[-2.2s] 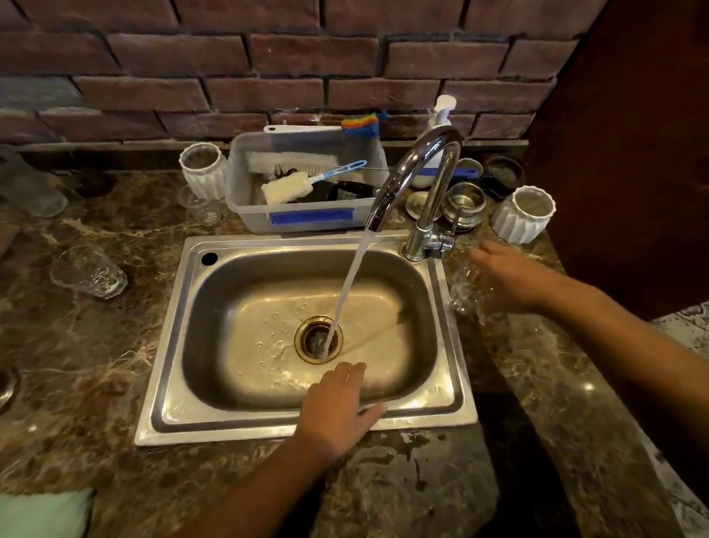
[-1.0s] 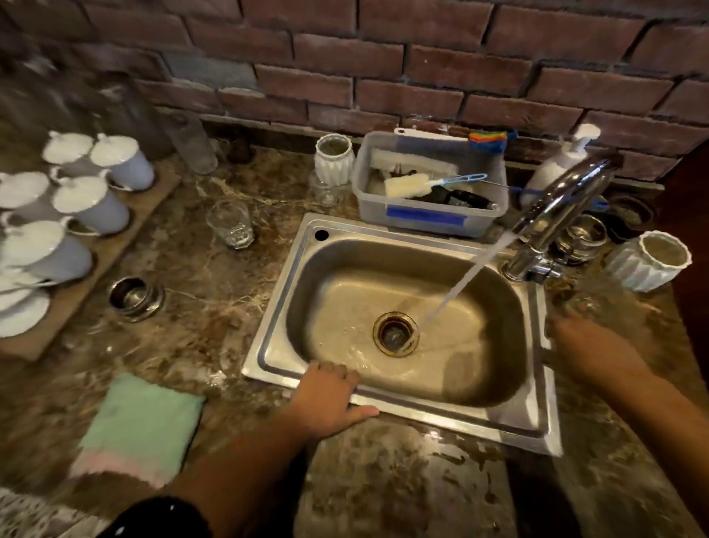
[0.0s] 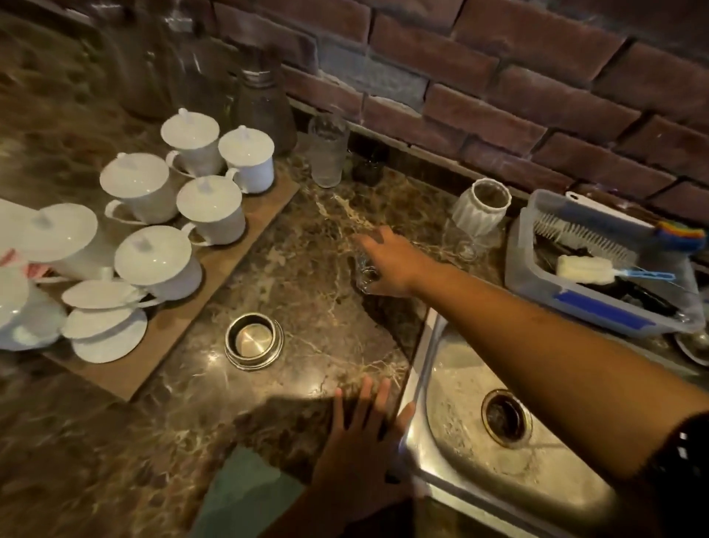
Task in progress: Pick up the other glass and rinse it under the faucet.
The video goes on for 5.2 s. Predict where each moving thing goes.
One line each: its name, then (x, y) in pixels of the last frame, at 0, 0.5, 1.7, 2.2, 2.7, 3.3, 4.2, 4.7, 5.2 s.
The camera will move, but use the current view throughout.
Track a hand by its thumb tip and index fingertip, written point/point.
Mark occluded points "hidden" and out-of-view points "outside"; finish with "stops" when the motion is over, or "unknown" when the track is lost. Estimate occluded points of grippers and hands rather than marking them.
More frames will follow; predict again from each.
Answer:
clear drinking glass: (370, 266) (403, 291) (705, 463) (674, 448) (689, 434) (693, 429) (696, 434) (679, 428) (704, 429)
left hand: (425, 492)/(406, 403) (422, 491)/(404, 410) outside (657, 414)/(652, 429) (704, 403)/(691, 407) (680, 393)/(682, 407) (679, 396)/(684, 403) (669, 400)/(671, 414) (688, 394)/(694, 405)
right hand: (364, 287)/(357, 234) (399, 315)/(394, 253) outside outside (697, 454)/(677, 433) (707, 447)/(685, 441) outside/(706, 439) (707, 470)/(678, 451) outside

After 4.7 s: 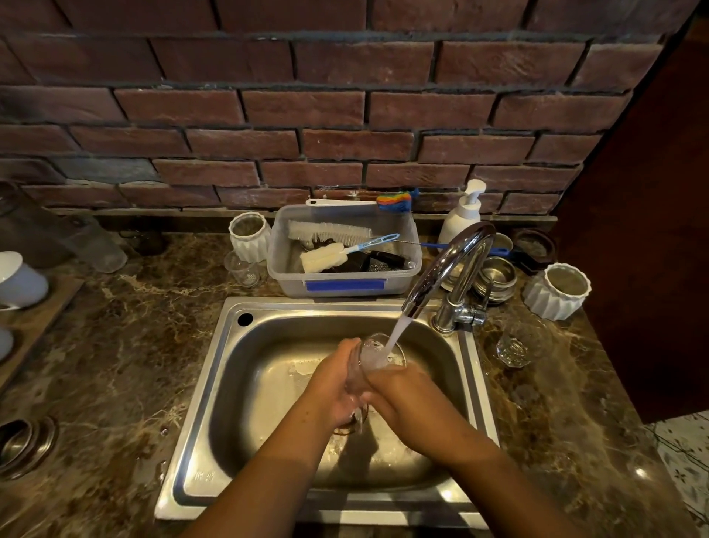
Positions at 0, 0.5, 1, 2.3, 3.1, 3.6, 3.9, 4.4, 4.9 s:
clear drinking glass: (374, 362) (381, 355) (379, 355) (378, 352) (375, 365) (373, 354) (380, 357) (371, 348) (385, 354)
left hand: (364, 342)/(377, 351) (364, 332)/(374, 338) (359, 332)/(370, 339) (363, 327)/(373, 335) (379, 340)/(381, 341) (372, 337)/(380, 351) (367, 327)/(375, 335) (369, 332)/(386, 344) (365, 322)/(376, 330)
right hand: (362, 390)/(349, 383) (374, 361)/(355, 363) (374, 357)/(355, 363) (378, 340)/(361, 348) (392, 344)/(367, 344) (353, 380)/(344, 377) (392, 342)/(367, 346) (356, 360)/(349, 369) (395, 337)/(373, 341)

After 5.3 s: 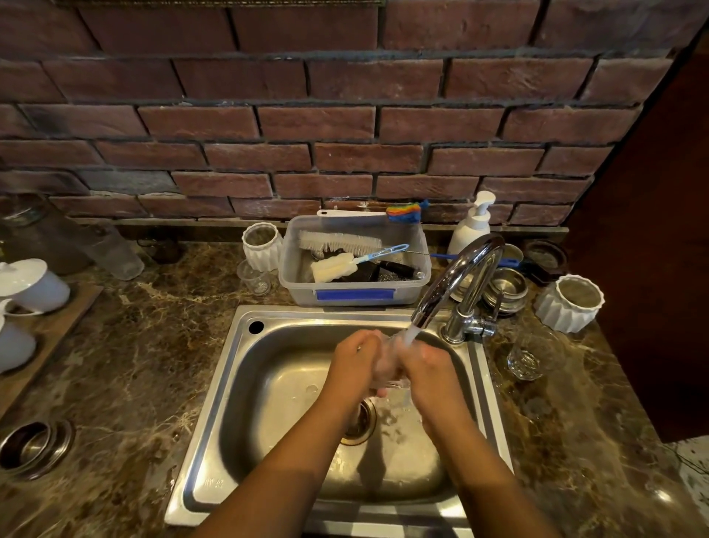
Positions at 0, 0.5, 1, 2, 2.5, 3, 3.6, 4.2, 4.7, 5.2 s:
clear drinking glass: (390, 359) (381, 358) (390, 364) (390, 365) (382, 356) (396, 376) (381, 362) (400, 373) (391, 362) (406, 383)
left hand: (377, 337)/(390, 340) (362, 347)/(375, 354) (376, 334)/(386, 341) (379, 330)/(388, 339) (371, 340)/(383, 350) (391, 339)/(396, 345) (369, 354)/(380, 363) (388, 344)/(392, 351) (374, 349)/(387, 359) (404, 341)/(406, 348)
right hand: (399, 342)/(381, 361) (373, 366)/(361, 379) (396, 347)/(377, 358) (397, 351)/(380, 358) (362, 377)/(354, 380) (406, 345)/(383, 350) (366, 376)/(368, 392) (402, 351)/(383, 364) (372, 363)/(365, 380) (411, 347)/(393, 355)

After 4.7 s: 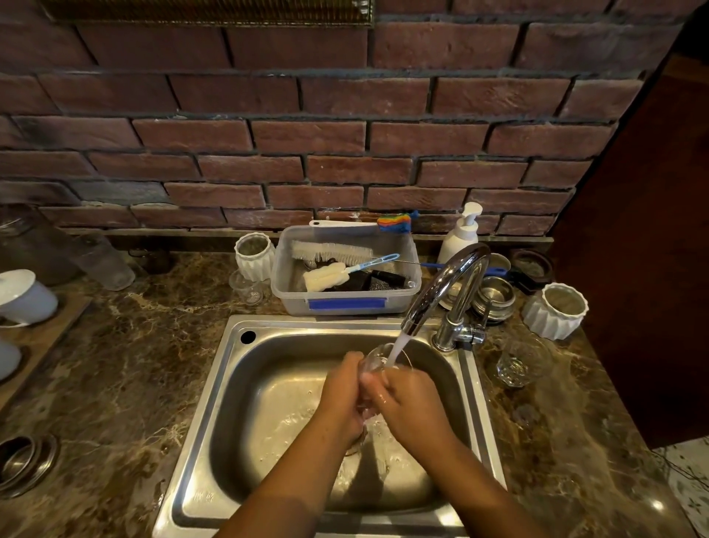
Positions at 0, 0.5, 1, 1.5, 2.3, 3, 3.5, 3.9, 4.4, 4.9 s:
clear drinking glass: (382, 369) (397, 391) (378, 368) (390, 399) (385, 381) (373, 366) (377, 382) (377, 367) (377, 369) (389, 377)
left hand: (365, 357)/(378, 367) (394, 349)/(397, 356) (368, 361)/(380, 371) (400, 354)/(399, 345) (369, 344)/(375, 355) (369, 355)/(381, 367) (370, 347)/(377, 351) (370, 348)/(381, 358) (359, 341)/(371, 346) (376, 342)/(385, 350)
right hand: (363, 370)/(356, 388) (402, 355)/(385, 363) (354, 379)/(358, 392) (396, 358)/(377, 361) (373, 363)/(363, 362) (346, 380)/(352, 382) (375, 358)/(363, 358) (367, 361)/(359, 374) (376, 367)/(363, 372) (385, 356)/(368, 364)

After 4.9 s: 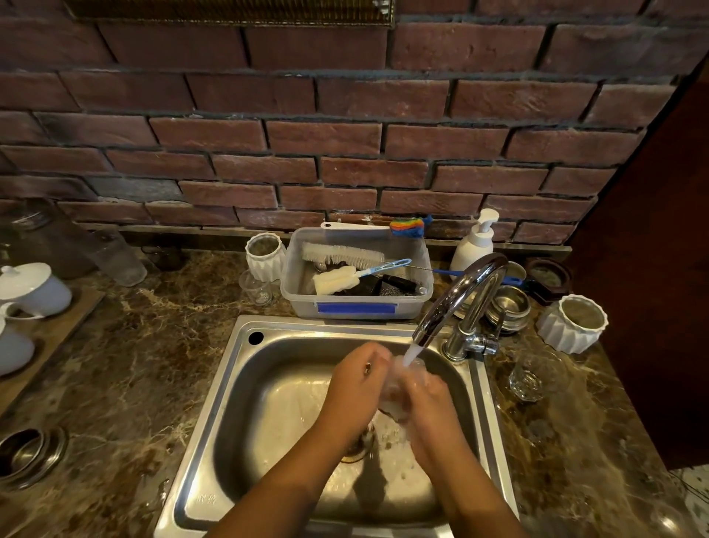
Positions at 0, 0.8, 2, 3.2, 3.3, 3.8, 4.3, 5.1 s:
clear drinking glass: (398, 387) (403, 387) (398, 380) (377, 459) (372, 480) (355, 506) outside (540, 495)
left hand: (385, 351)/(394, 359) (382, 379)/(404, 393) (379, 361)/(384, 362) (364, 394)/(370, 397) (358, 407)/(375, 417) (322, 461)/(367, 480) (330, 486)/(377, 504) outside/(365, 514)
right hand: (394, 366)/(377, 373) (380, 388)/(404, 360) (374, 418)/(396, 358) (371, 429)/(360, 439) (364, 443)/(355, 453) (343, 495)/(352, 463) outside/(335, 465) (540, 531)/(514, 444)

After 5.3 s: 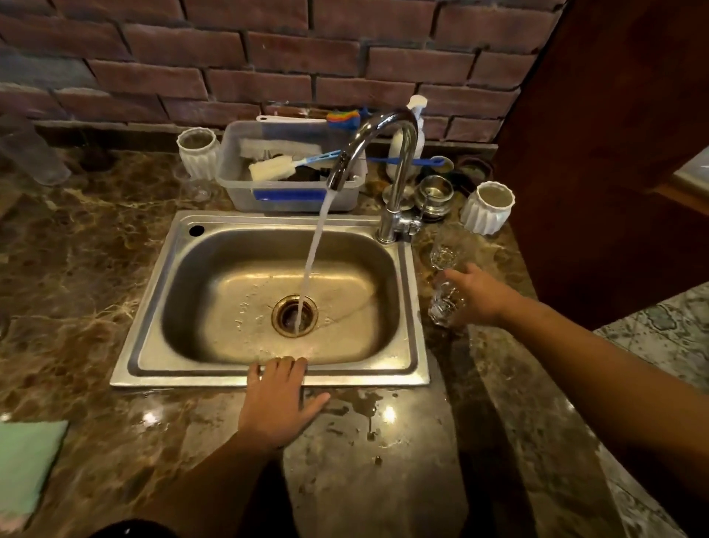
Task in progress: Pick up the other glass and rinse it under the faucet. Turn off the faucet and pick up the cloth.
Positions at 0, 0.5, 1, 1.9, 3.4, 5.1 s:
chrome faucet handle: (419, 219) (419, 219) (420, 215) (422, 220) hidden (462, 246)
green and pink cloth: (24, 470) (24, 470) (24, 470) (24, 470) (62, 458) (384, 395)
left hand: (328, 390)/(305, 370) (327, 389)/(307, 368) (327, 395)/(305, 376) (321, 393)/(304, 372) (2, 448)/(11, 409) (391, 373)/(374, 355)
right hand: (453, 322)/(436, 278) (459, 319)/(439, 274) (417, 195)/(428, 192) (408, 216)/(428, 208) (48, 441)/(65, 417) (474, 351)/(392, 362)

